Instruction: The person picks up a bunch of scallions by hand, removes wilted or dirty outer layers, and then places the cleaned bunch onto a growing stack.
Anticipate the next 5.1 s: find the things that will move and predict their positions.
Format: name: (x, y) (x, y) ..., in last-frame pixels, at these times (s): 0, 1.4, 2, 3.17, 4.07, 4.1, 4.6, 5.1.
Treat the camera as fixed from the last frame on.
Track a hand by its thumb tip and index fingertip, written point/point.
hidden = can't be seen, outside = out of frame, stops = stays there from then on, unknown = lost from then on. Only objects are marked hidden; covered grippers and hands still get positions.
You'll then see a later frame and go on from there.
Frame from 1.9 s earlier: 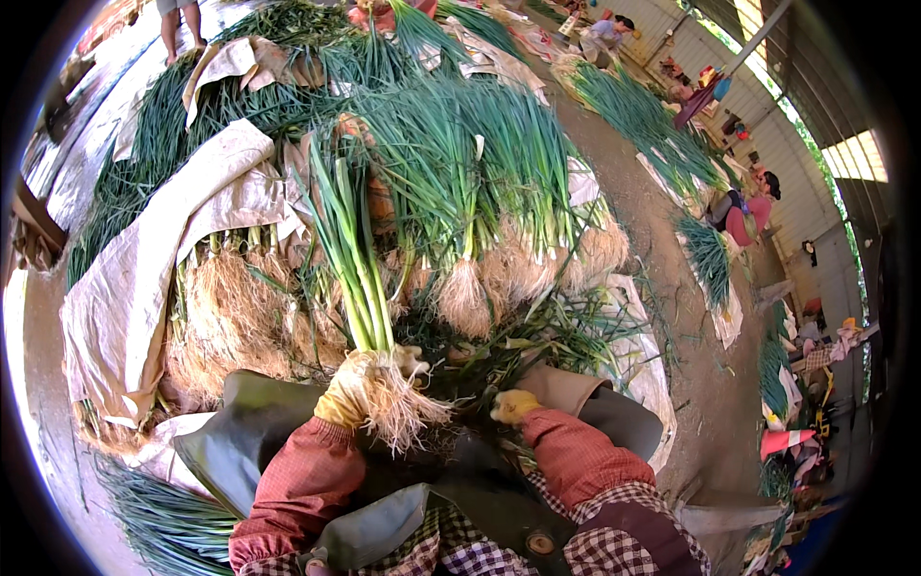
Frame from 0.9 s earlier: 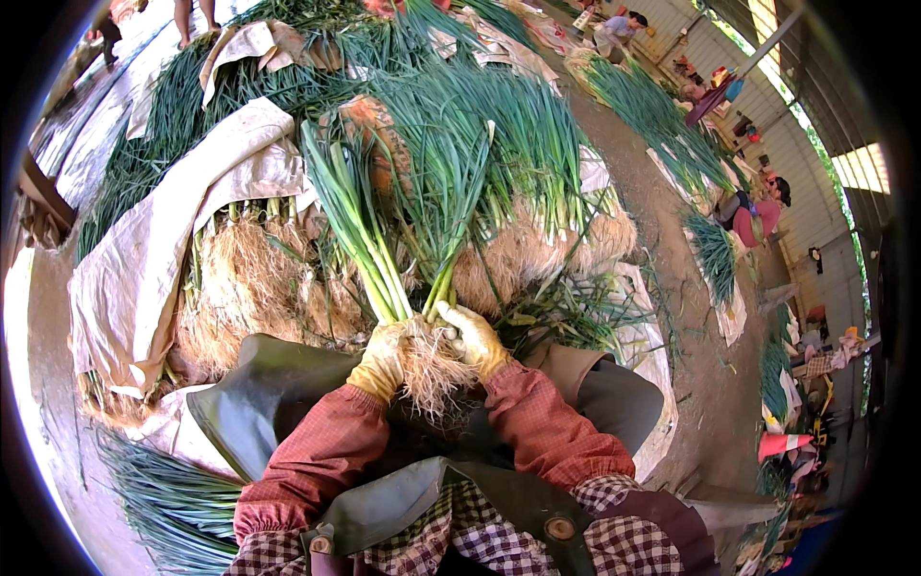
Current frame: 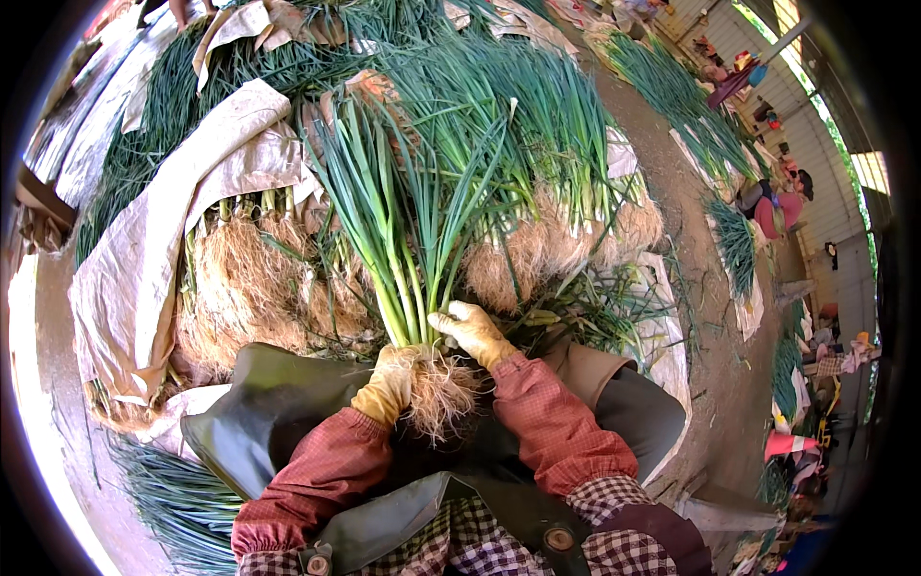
thick bunch of scallions: (403, 281) (419, 287) (407, 289) (398, 275) (406, 263) (401, 265) (412, 264) (401, 263)
left hand: (429, 348)/(436, 345) (439, 349)/(440, 341) (431, 354)/(433, 352) (430, 348)/(434, 343) (434, 339)/(436, 335) (432, 339)/(434, 334) (440, 331)/(443, 324) (430, 312)/(437, 307)
right hand: (433, 317)/(432, 317) (459, 277)/(469, 270) (438, 307)/(432, 318) (435, 312)/(434, 312) (501, 268)/(503, 261) (497, 264)/(499, 261) (505, 279)/(496, 295) (508, 321)/(501, 341)

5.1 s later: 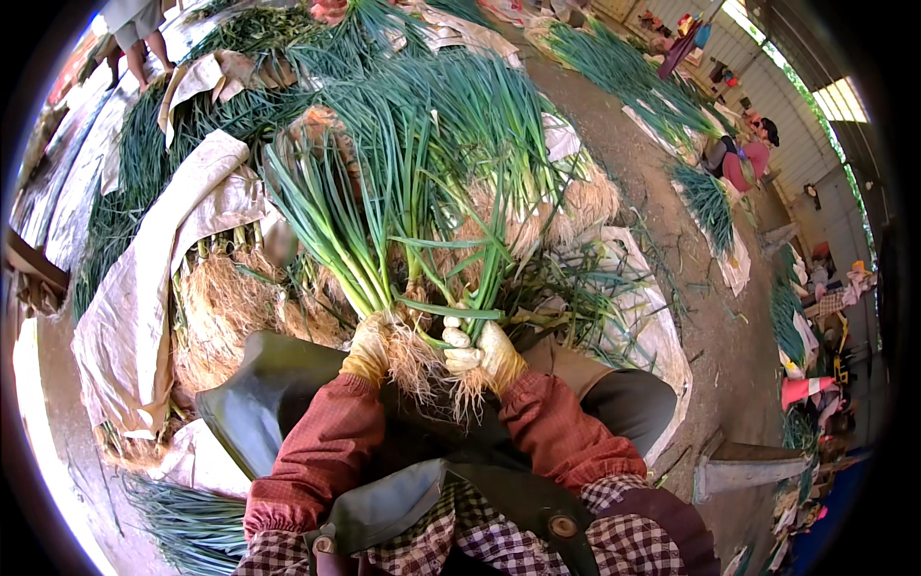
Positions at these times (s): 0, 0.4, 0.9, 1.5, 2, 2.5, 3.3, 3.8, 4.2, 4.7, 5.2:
thick bunch of scallions: (361, 271) (378, 267) (334, 282) (343, 304) (361, 291) (369, 289) (368, 295) (359, 298) (378, 291) (373, 302) (384, 291)
left hand: (394, 312)/(401, 306) (414, 303)/(421, 302) (368, 316)/(370, 319) (380, 351)/(391, 348) (388, 337)/(394, 339) (389, 326)/(406, 325) (399, 340)/(406, 342) (385, 334)/(395, 335) (402, 337)/(412, 338) (399, 345)/(410, 340) (412, 339)/(422, 337)
right hand: (463, 306)/(457, 325) (553, 295)/(546, 314) (633, 260)/(623, 273) (392, 285)/(389, 296) (392, 331)/(401, 325) (405, 296)/(401, 308) (407, 293)/(412, 298) (517, 228)/(505, 234) (424, 303)/(408, 309) (446, 319)/(456, 301) (523, 220)/(534, 223)

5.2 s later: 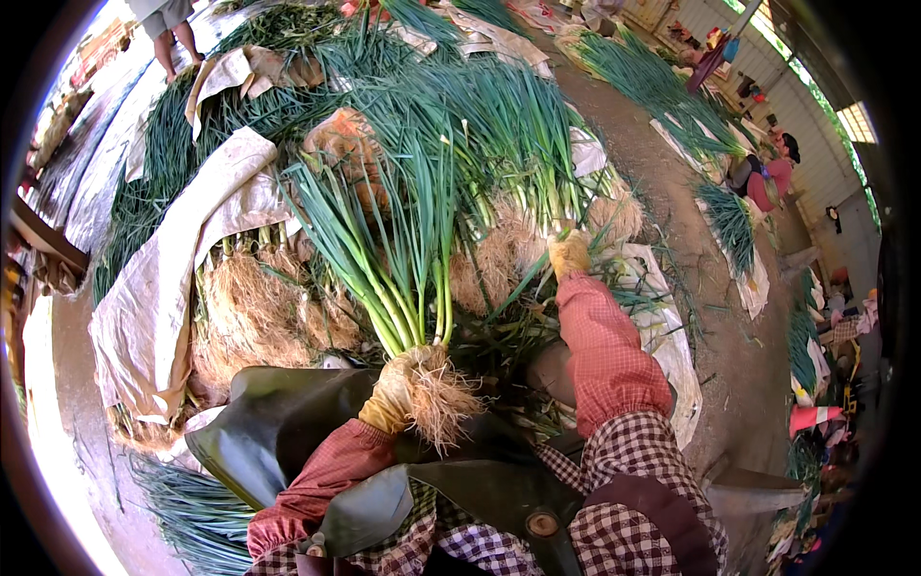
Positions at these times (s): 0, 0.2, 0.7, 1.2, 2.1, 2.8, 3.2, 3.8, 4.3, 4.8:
thick bunch of scallions: (403, 300) (418, 298) (404, 299) (388, 298) (404, 280) (410, 292) (409, 306) (411, 301) (409, 306) (421, 310)
left hand: (427, 347)/(437, 346) (434, 350)/(445, 349) (431, 346)/(439, 344) (417, 352)/(424, 347) (436, 324)/(442, 317) (446, 329)/(446, 331) (441, 345)/(445, 342) (453, 362)/(447, 357) (450, 359)/(445, 360) (456, 357)/(454, 359)
right hand: (543, 235)/(555, 238) (461, 302)/(460, 308) (440, 328)/(442, 332) (413, 296)/(405, 291) (458, 297)/(460, 302) (476, 328)/(473, 334) (459, 289)/(453, 295) (469, 396)/(480, 392) (506, 249)/(504, 256) (478, 271)/(481, 278)

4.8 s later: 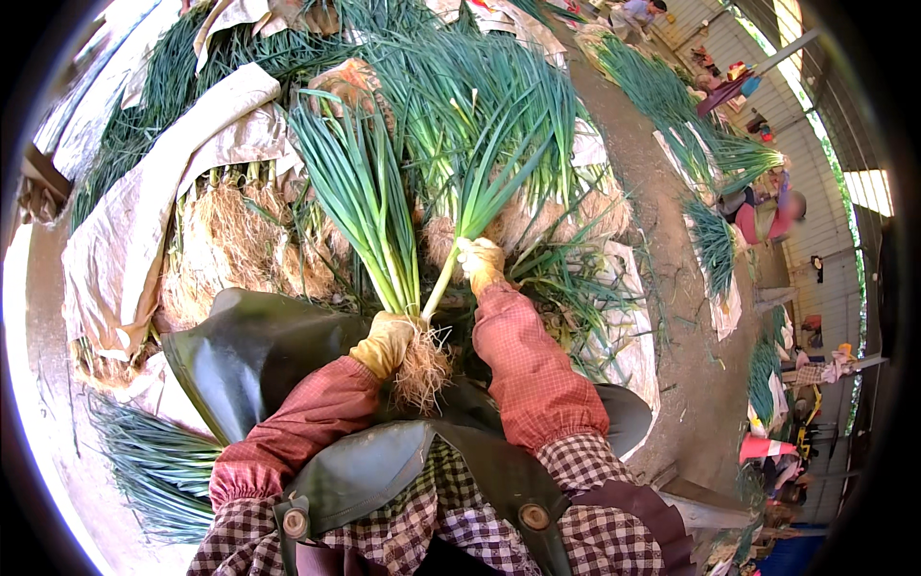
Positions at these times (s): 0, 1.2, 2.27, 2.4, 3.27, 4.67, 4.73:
thick bunch of scallions: (399, 269) (397, 271) (406, 254) (403, 257) (435, 247) (38, 378) hidden
left hand: (427, 321)/(425, 323) (410, 315)/(420, 315) (426, 319)/(426, 325) (415, 315)/(418, 322) (354, 302)/(406, 307) (66, 447)/(36, 388) unknown
right hand: (461, 238)/(463, 246) (429, 293)/(419, 300) (410, 338)/(407, 327) (412, 347)/(416, 338) (450, 188)/(415, 176) (502, 206)/(493, 211) (494, 212)/(485, 215)

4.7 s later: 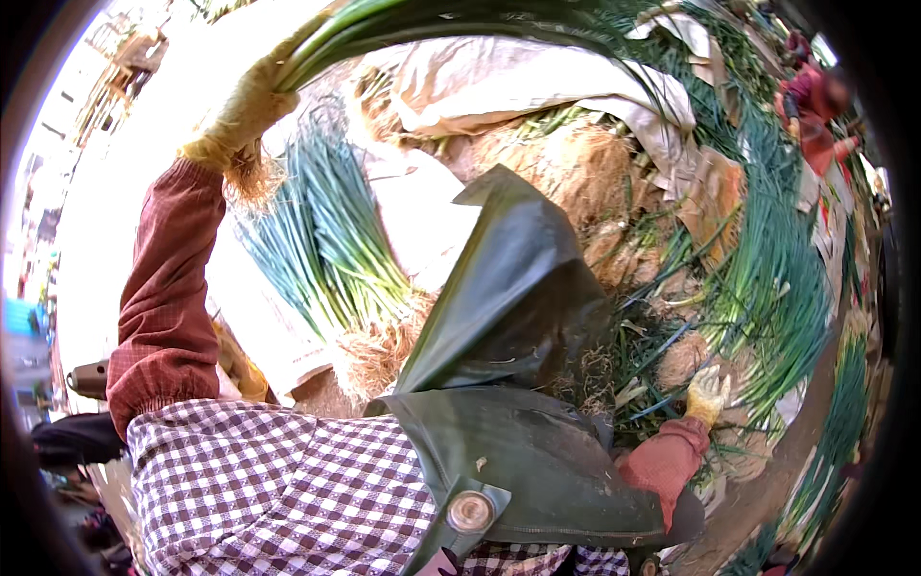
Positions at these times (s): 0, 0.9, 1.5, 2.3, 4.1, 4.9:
thick bunch of scallions: (353, 32) (291, 287) (285, 249) hidden hidden hidden
large clump of uncleaned scallions: (767, 382) (767, 382) (767, 382) (767, 382) (755, 389) (745, 341)
left hand: (302, 93)/(320, 30) (320, 324)/(290, 302) (305, 256)/(295, 264) (397, 226)/(385, 236) (588, 131)/(575, 126) (727, 373)/(727, 372)
right hand: (729, 377)/(719, 372) (673, 352)/(666, 349) (610, 351)/(617, 341) (636, 482)/(650, 475) (742, 400)/(753, 404) (714, 393)/(709, 396)

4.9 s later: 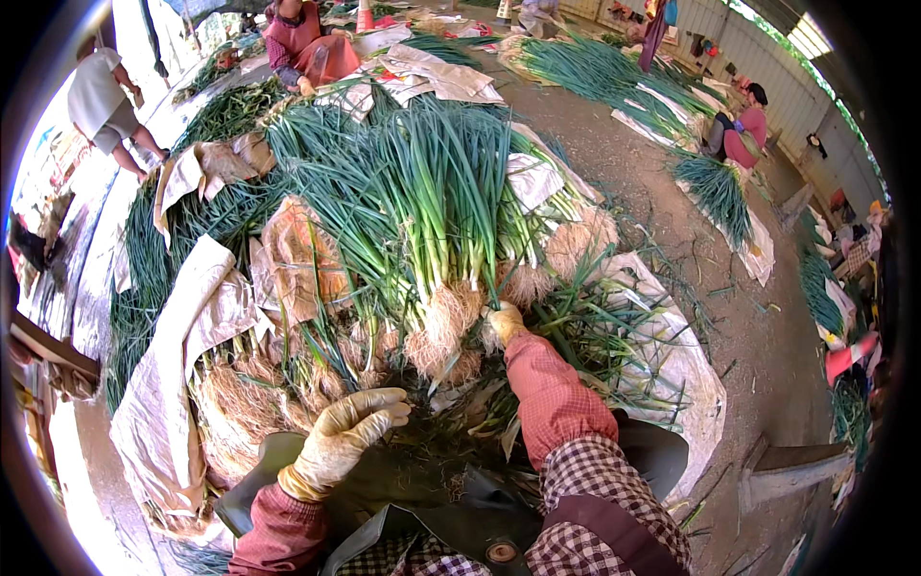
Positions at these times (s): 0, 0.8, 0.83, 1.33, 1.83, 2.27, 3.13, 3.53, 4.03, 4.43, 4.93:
slender scallions with roots: hidden (407, 370) (399, 381) (403, 377) (398, 383) (417, 370) (411, 378) (420, 362) (387, 364) (366, 348) (358, 364)
left hand: (378, 418)/(389, 398) (391, 430)/(389, 431) (388, 429)/(386, 431) (407, 429)/(409, 427) (396, 421)/(396, 425) (404, 420)/(408, 422) (401, 424)/(415, 428) (414, 427)/(404, 417) (386, 417)/(413, 431) (382, 418)/(392, 421) (393, 419)/(400, 420)
right hand: (475, 310)/(480, 311) (448, 353)/(444, 363) (465, 336)/(459, 347) (395, 378)/(396, 387) (379, 425)/(386, 422) (411, 351)/(404, 362) (410, 374)/(396, 390) (405, 386)/(408, 383) (385, 374)/(380, 370) (383, 406)/(378, 412) (395, 378)/(395, 392)

